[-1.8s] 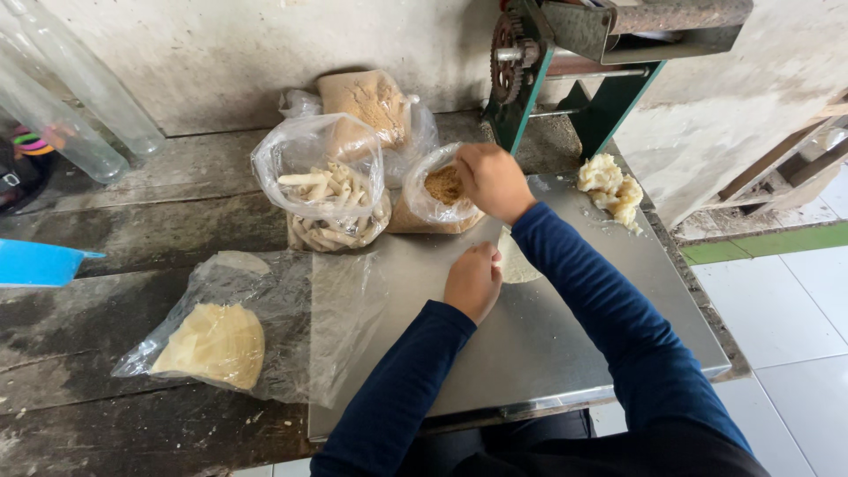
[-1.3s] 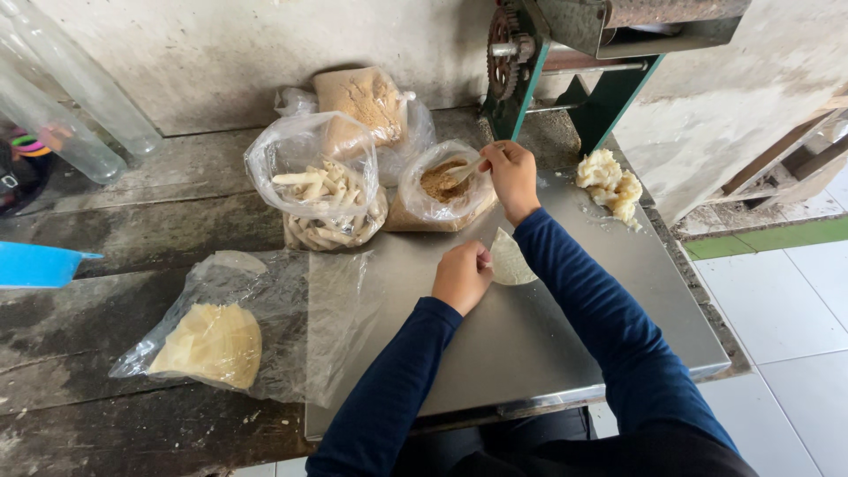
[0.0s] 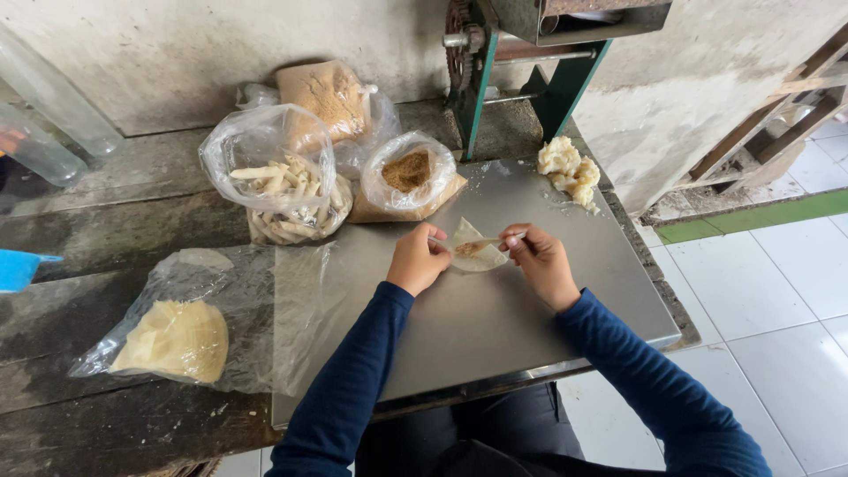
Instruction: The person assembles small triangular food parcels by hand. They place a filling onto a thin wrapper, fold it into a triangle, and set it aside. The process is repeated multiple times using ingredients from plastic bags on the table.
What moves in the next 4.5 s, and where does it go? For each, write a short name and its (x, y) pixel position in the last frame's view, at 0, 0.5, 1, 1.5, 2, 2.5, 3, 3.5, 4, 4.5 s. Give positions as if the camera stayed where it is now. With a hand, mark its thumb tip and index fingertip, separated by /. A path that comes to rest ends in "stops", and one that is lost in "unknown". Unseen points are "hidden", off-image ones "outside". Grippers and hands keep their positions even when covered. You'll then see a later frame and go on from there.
small spoon: (485, 244) (499, 255) (510, 254) (412, 170) (403, 171) stops
left hand: (447, 254)/(441, 238) (449, 254)/(442, 238) (450, 253)/(443, 239) (450, 249)/(446, 242) (459, 255)/(453, 242) (459, 254)/(457, 242) (462, 264)/(459, 258) (461, 255)/(457, 253) (464, 249)/(453, 246) (463, 257)/(456, 256)
right hand: (509, 238)/(502, 236) (522, 265)/(513, 259) (532, 257)/(528, 252) (441, 174)/(444, 155) (495, 260)/(500, 252) (472, 259)/(474, 242) (470, 272)/(469, 259) (470, 256)/(467, 254) (468, 253)/(473, 247) (475, 257)/(478, 251)

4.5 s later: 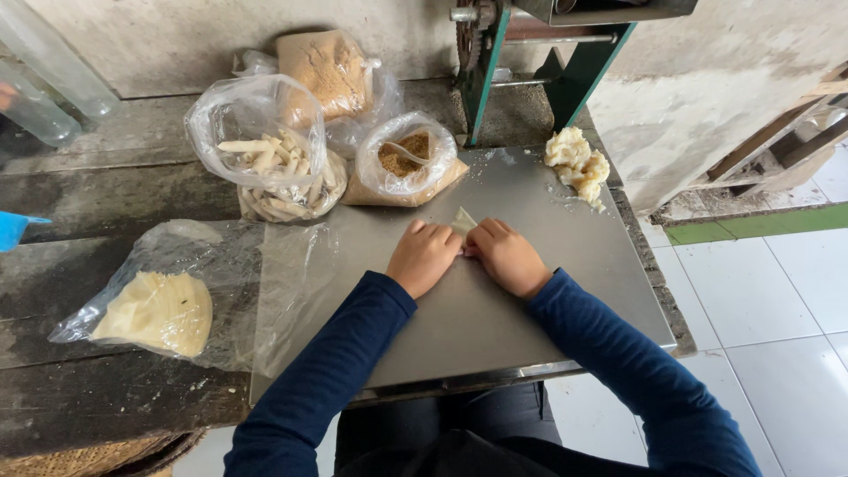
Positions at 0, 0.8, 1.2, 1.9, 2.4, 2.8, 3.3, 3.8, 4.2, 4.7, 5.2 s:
wrapper for filled roll: (464, 228) (460, 232) (461, 234) (464, 240) (469, 203) (443, 179) (246, 145) stops
clear plastic bag of wrappers: (175, 303) (175, 303) (175, 303) (175, 303) (175, 303) (175, 303) (175, 303) (153, 318) (172, 301) (151, 304) (194, 327)
small stack of triangular wrappers: hidden hidden hidden hidden hidden hidden hidden hidden (141, 305) (166, 263) (349, 323)
left hand: (458, 250)/(450, 248) (456, 235)/(447, 234) (456, 237)/(452, 235) (455, 239)/(452, 237) (463, 203)/(454, 203) (428, 186)/(427, 186) (303, 244)/(237, 214) (227, 352)/(218, 341) (230, 367)/(213, 357) (249, 356)/(228, 346) (315, 315)/(272, 268)
right hand: (470, 250)/(474, 244) (471, 235)/(476, 231) (473, 238)/(475, 231) (475, 236)/(476, 231) (473, 191)/(482, 185) (478, 188)/(483, 184) (452, 205)/(458, 197) (317, 343)/(274, 329) (166, 335)/(122, 320) (185, 236)/(175, 244) (365, 311)/(363, 297)

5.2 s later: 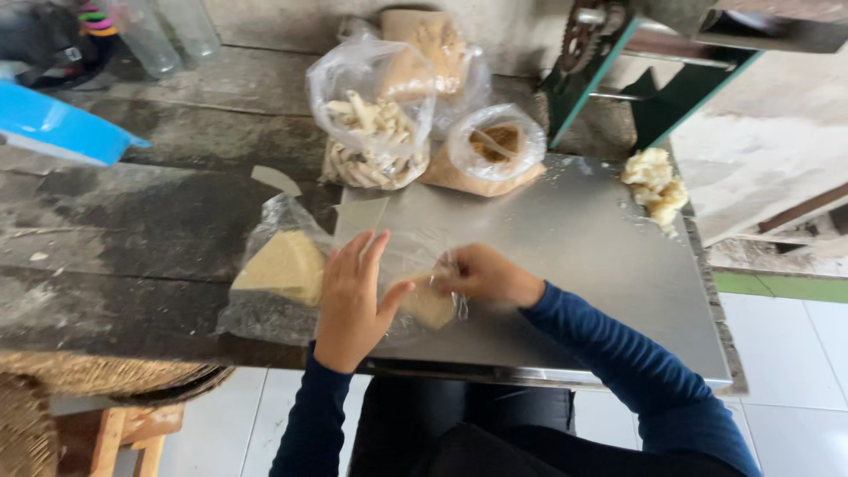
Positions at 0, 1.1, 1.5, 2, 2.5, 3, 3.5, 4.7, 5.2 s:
small stack of triangular wrappers: (424, 299) (581, 244) (600, 151) (571, 175) (544, 216) (541, 215) (548, 229) (546, 225) (539, 225)
thin triangular wrapper: hidden hidden hidden hidden hidden hidden (630, 134) (599, 163) (615, 157)
left hand: (415, 283)/(382, 232) (564, 252)/(570, 229) (551, 204)/(567, 205) (526, 197)/(553, 216) (500, 188)/(552, 209) (542, 232)/(549, 220) (542, 230)/(552, 223) (534, 219)/(550, 220) (533, 221)/(546, 218)
right hand: (443, 290)/(440, 277) (595, 225)/(588, 216) (615, 147)/(618, 141) (564, 199)/(567, 182) (555, 232)/(551, 218) (553, 220)/(552, 214) (619, 153)/(616, 149) (581, 189)/(580, 173) (562, 210)/(560, 202)

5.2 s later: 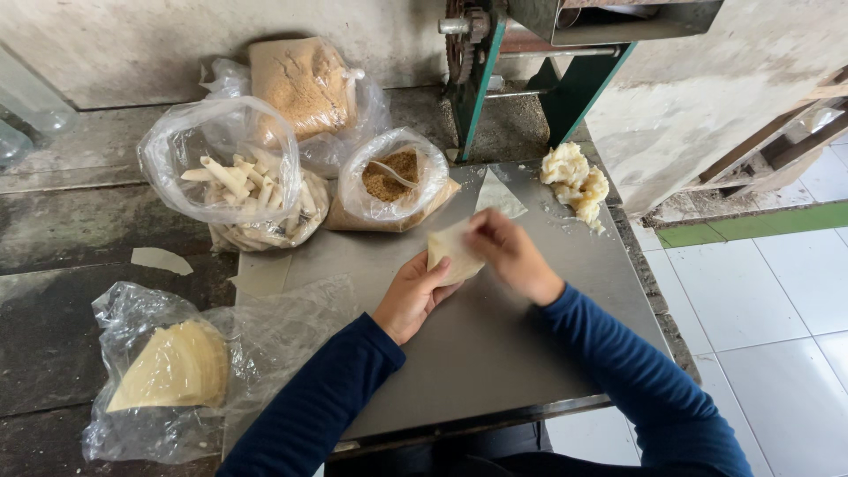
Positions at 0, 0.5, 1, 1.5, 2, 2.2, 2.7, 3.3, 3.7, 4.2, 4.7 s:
thin triangular wrapper: (458, 240) (491, 199) (494, 194) (501, 199) (501, 199) hidden hidden hidden hidden hidden hidden
thin triangular wrapper: hidden hidden hidden hidden (458, 239) (510, 195) (496, 198) (497, 198) (501, 207) stops
left hand: (444, 259)/(460, 250) (450, 265)/(462, 252) (449, 265)/(461, 254) (402, 237)/(457, 244) (452, 265)/(463, 254) (450, 267)/(462, 255) (452, 267)/(463, 257) (452, 265)/(464, 255) (415, 240)/(461, 246) (417, 241)/(464, 251) (426, 243)/(461, 252)
right hand: (470, 243)/(467, 234) (511, 209)/(496, 193) (503, 223)/(489, 205) (463, 279)/(453, 246) (483, 223)/(478, 221) (541, 179)/(532, 176) (514, 221)/(494, 213) (507, 232)/(490, 218) (465, 296)/(459, 269) (460, 281)/(454, 272) (460, 272)/(459, 261)

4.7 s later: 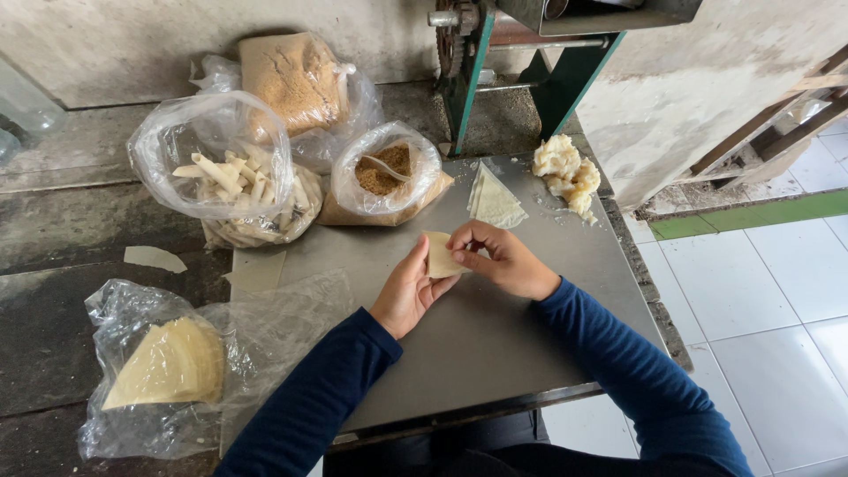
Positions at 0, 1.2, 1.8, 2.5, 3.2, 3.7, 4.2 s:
left hand: (420, 237)/(454, 244) (444, 255)/(459, 251) (441, 253)/(458, 252) (404, 233)/(456, 239) (443, 258)/(460, 244) (452, 277)/(459, 245) (450, 270)/(458, 245)
right hand: (453, 264)/(452, 254) (516, 188)/(509, 184) (504, 222)/(490, 212) (460, 281)/(453, 256) (458, 277)/(450, 259) (459, 278)/(451, 258) (457, 268)/(451, 257)

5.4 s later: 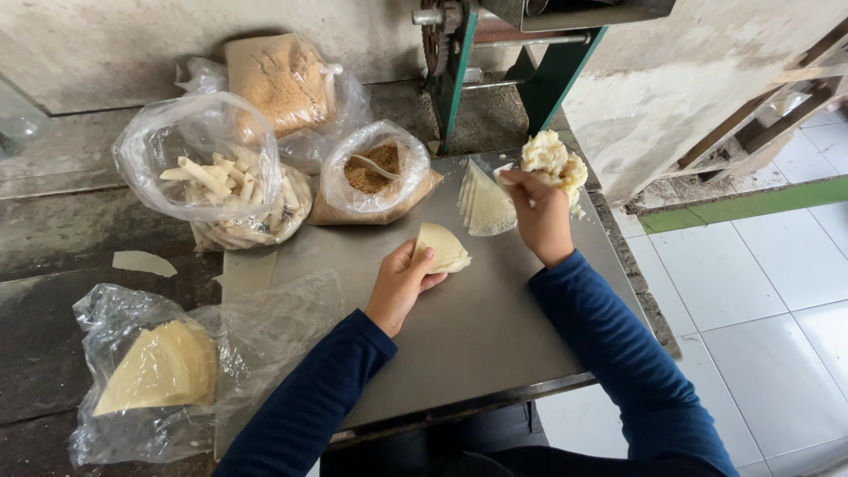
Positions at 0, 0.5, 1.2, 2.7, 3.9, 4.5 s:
thin triangular wrapper: (505, 175) (485, 207) (493, 201) (493, 201) (493, 201) hidden
thin triangular wrapper: hidden hidden hidden hidden (454, 239) (487, 214)
left hand: (430, 249)/(442, 241) (429, 249)/(440, 241) (402, 233)/(443, 237) (433, 256)/(446, 237) (436, 251)/(442, 245) (432, 249)/(441, 241)
right hand: (509, 188)/(500, 178) (498, 223)/(485, 216) (454, 276)/(446, 250) (475, 259)/(463, 244) (458, 247)/(456, 239) (511, 226)/(489, 214)

